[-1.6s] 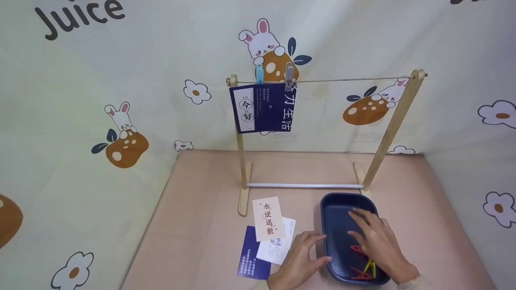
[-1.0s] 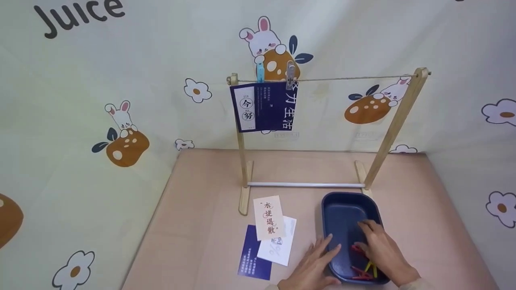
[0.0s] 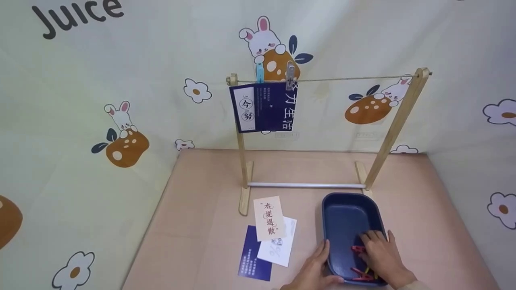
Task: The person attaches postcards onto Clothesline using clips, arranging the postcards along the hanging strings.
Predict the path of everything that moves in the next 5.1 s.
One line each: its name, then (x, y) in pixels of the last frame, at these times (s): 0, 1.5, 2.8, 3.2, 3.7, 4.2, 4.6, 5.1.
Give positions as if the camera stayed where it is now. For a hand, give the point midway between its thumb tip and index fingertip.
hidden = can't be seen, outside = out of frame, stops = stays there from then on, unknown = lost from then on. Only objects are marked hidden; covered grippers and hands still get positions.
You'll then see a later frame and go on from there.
red clip: (358, 250) (357, 235) (349, 221) (342, 218) (338, 220) (336, 214) (332, 214) (332, 216)
left hand: (333, 261) (333, 260) (326, 260) (317, 251) (279, 232) (264, 227) (263, 227) (258, 225)
right hand: (357, 248) (357, 240) (350, 228) (342, 222) (337, 220) (333, 215) (328, 215) (327, 219)

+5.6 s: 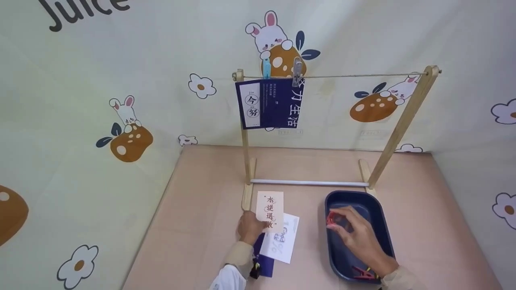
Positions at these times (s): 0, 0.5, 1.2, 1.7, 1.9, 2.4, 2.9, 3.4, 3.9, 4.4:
pink postcard with red Chinese characters: (270, 211) (277, 211) (291, 199) (301, 178) (303, 164) (311, 139) (316, 111) (313, 104) stops
red clip: (332, 218) (331, 224) (334, 204) (332, 178) (330, 161) (322, 115) (327, 72) (331, 67) (325, 71) (326, 72)
left hand: (260, 223) (266, 225) (280, 213) (288, 193) (290, 180) (298, 156) (304, 131) (302, 125) (300, 125) (294, 132)
right hand: (326, 222) (326, 227) (330, 208) (330, 181) (331, 163) (322, 114) (327, 67) (330, 62) (321, 68) (324, 69)

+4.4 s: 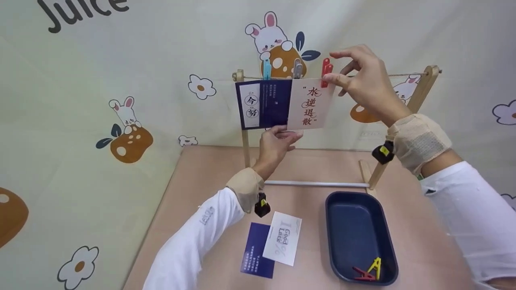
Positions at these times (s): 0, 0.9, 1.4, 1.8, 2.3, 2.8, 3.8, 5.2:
left hand: (294, 133) (305, 153) (320, 179) (326, 206) (332, 236) (330, 249) (332, 268) (336, 268)
right hand: (324, 70) (342, 118) (334, 160) (345, 188) (346, 222) (354, 242) (348, 268) (354, 276)

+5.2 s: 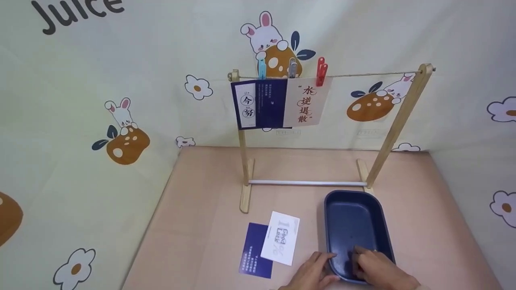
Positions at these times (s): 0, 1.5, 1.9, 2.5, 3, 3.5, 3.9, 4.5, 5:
white Good Luck postcard: (281, 238) (281, 238) (281, 237) (281, 237) (286, 239) (299, 231) (306, 213) (315, 185) (328, 161)
red clip: hidden (345, 236) (337, 232) (332, 230) (329, 235) (331, 230) (338, 217) (354, 184) (361, 150)
left hand: (335, 267) (288, 234) (279, 234) (274, 240) (277, 240) (289, 234) (295, 219) (303, 191) (316, 167)
right hand: (353, 275) (338, 240) (327, 233) (322, 232) (319, 237) (322, 230) (331, 218) (348, 184) (355, 148)

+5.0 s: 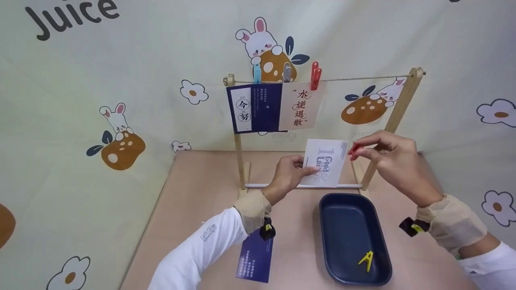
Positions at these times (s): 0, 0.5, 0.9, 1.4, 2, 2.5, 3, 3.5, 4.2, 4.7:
white Good Luck postcard: (323, 164) (331, 135) (333, 116) (333, 108) stops
red clip: (356, 152) (361, 116) (358, 88) (357, 67) (351, 75) stops
left hand: (312, 169) (319, 143) (321, 124) (321, 117) (320, 116) (319, 120) (312, 128) (310, 133) (317, 172) (321, 197)
right hand: (350, 151) (360, 112) (358, 83) (356, 61) (348, 68) (348, 70) (351, 74) (360, 83) (355, 131) (346, 169)

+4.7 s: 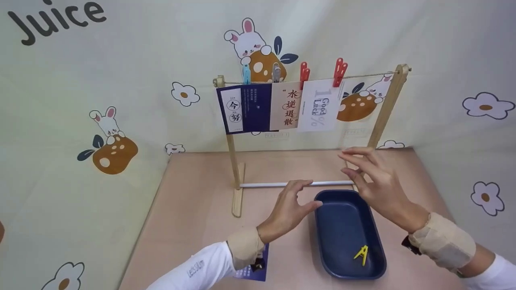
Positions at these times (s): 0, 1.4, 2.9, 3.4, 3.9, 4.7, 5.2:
yellow clip: (362, 255) (362, 255) (359, 257) (359, 257) (353, 253) (343, 246) (336, 236)
left hand: (314, 194) (326, 237) (325, 253) (325, 253) (325, 253) (301, 246) (267, 241)
right hand: (337, 166) (339, 225) (354, 262) (357, 263) (351, 260) (338, 254) (332, 242)

